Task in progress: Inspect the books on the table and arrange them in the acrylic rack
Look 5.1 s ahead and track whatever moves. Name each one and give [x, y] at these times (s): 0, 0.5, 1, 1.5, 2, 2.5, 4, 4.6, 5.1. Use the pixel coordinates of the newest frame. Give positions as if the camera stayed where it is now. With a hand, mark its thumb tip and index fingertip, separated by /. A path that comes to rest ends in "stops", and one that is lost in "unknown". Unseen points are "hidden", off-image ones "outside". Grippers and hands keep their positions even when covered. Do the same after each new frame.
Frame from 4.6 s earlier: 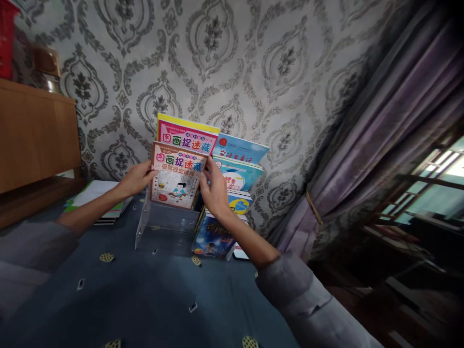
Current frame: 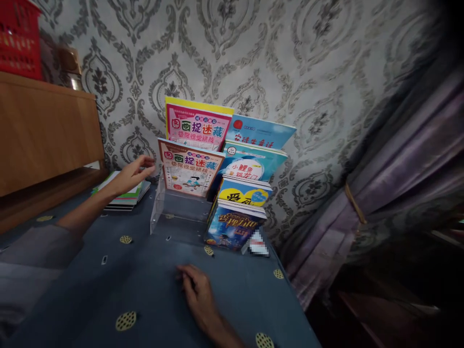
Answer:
white instruction booklet: [125, 184] [122, 183] [120, 189] [109, 228] [170, 323] [182, 317] [190, 311] stops
left hand: [154, 169]/[155, 165] [133, 198]/[129, 190] [117, 201]/[124, 195] [103, 253]/[112, 255] outside outside/[199, 346] [171, 282]/[183, 269] [180, 278]/[182, 265] [180, 278]/[182, 265]
right hand: [182, 272]/[172, 267] [182, 272]/[172, 268] [182, 273]/[171, 270] [181, 277]/[168, 272] [160, 306]/[149, 294] [156, 305]/[148, 285] [184, 291]/[180, 268] [211, 272]/[204, 267] [212, 271]/[206, 266]

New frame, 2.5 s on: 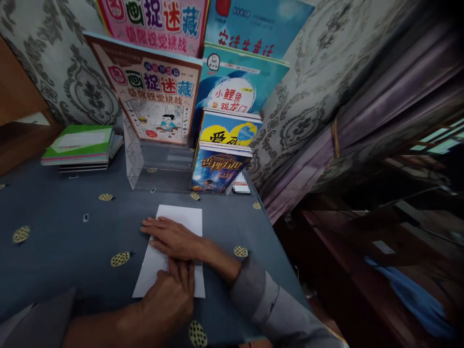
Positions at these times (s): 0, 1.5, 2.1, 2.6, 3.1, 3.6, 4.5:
white instruction booklet: [174, 247] [181, 243] [182, 242] stops
left hand: [184, 284]/[191, 261] [162, 225]/[173, 213] [170, 221]/[171, 211] [170, 221]/[172, 211] [173, 221]/[187, 213] [188, 216]/[202, 212] [194, 230]/[208, 236]
right hand: [148, 244]/[138, 231] [174, 230]/[169, 214] [199, 212]/[192, 210] [200, 211]/[194, 208] [201, 209]/[194, 206] [207, 202]/[201, 197] [205, 204]/[200, 199]

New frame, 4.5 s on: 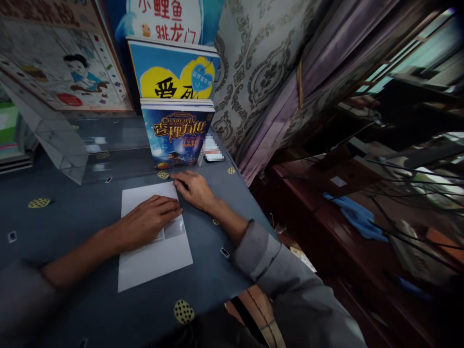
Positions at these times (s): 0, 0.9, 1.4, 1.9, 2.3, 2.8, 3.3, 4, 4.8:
white instruction booklet: [152, 230] [150, 216] [150, 211] stops
left hand: [165, 214]/[183, 214] [180, 248]/[186, 226] [170, 226]/[177, 209] [158, 185]/[170, 176] [133, 192]/[137, 182] [145, 190]/[158, 180] [155, 186]/[170, 179] [162, 208]/[180, 205] [144, 209]/[161, 206]
right hand: [175, 182]/[168, 178] [172, 186]/[164, 183] [170, 189]/[162, 186] [172, 187]/[163, 185] [172, 188]/[164, 186] [172, 186]/[163, 185] [173, 179]/[162, 175] [168, 181]/[161, 175] [168, 187]/[160, 179]

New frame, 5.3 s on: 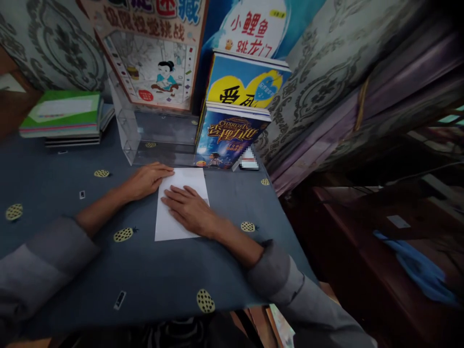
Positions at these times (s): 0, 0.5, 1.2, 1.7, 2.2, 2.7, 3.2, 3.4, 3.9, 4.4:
left hand: [164, 177]/[176, 175] [163, 178]/[175, 176] [158, 177]/[168, 176] [159, 179]/[170, 176] [160, 178]/[170, 177] [165, 179]/[171, 177] [167, 179]/[171, 177] [167, 179]/[172, 179] [196, 186]/[203, 179] [199, 189]/[208, 187]
right hand: [170, 210]/[160, 202] [165, 243]/[153, 238] [170, 185]/[161, 173] [192, 183]/[191, 171] [198, 182]/[199, 171] [202, 188]/[201, 174] [202, 188]/[200, 174] [201, 188]/[200, 175] [201, 189]/[202, 173] [207, 185]/[201, 168]

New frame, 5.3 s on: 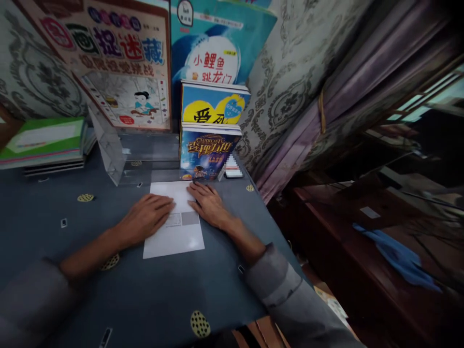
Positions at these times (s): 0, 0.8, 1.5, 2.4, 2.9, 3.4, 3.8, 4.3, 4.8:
white instruction booklet: [173, 217] [171, 217] [171, 217] [169, 271] [157, 301] [172, 222] stops
left hand: [169, 214]/[177, 209] [151, 200]/[157, 196] [155, 205]/[157, 193] [149, 244]/[160, 225] [144, 259]/[161, 243] [131, 229]/[148, 213] [140, 222]/[139, 221] [149, 202]/[153, 191] [149, 206]/[152, 188]
right hand: [189, 201]/[185, 189] [152, 256]/[140, 249] [184, 232]/[177, 214] [201, 322]/[186, 259] [173, 336]/[171, 322] [198, 208]/[197, 223] [188, 203]/[192, 200] [185, 206]/[186, 205] [149, 211]/[147, 196]

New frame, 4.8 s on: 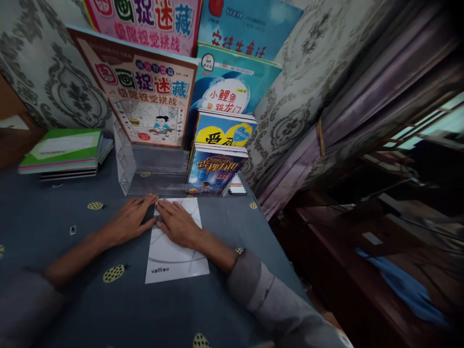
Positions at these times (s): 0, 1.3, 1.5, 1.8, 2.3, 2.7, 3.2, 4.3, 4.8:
left hand: [156, 217]/[160, 199] [195, 252]/[208, 242] [199, 279]/[217, 274] [182, 254]/[197, 242] [159, 220]/[170, 210] [159, 220]/[169, 210] [174, 221]/[187, 215] [163, 218]/[161, 208] [152, 246]/[167, 232]
right hand: [156, 223]/[155, 207] [194, 212]/[187, 202] [192, 214]/[188, 202] [193, 215]/[189, 202] [165, 247]/[156, 234] [163, 298]/[146, 286] [159, 309]/[145, 289] [184, 259]/[185, 234] [196, 232]/[192, 211]

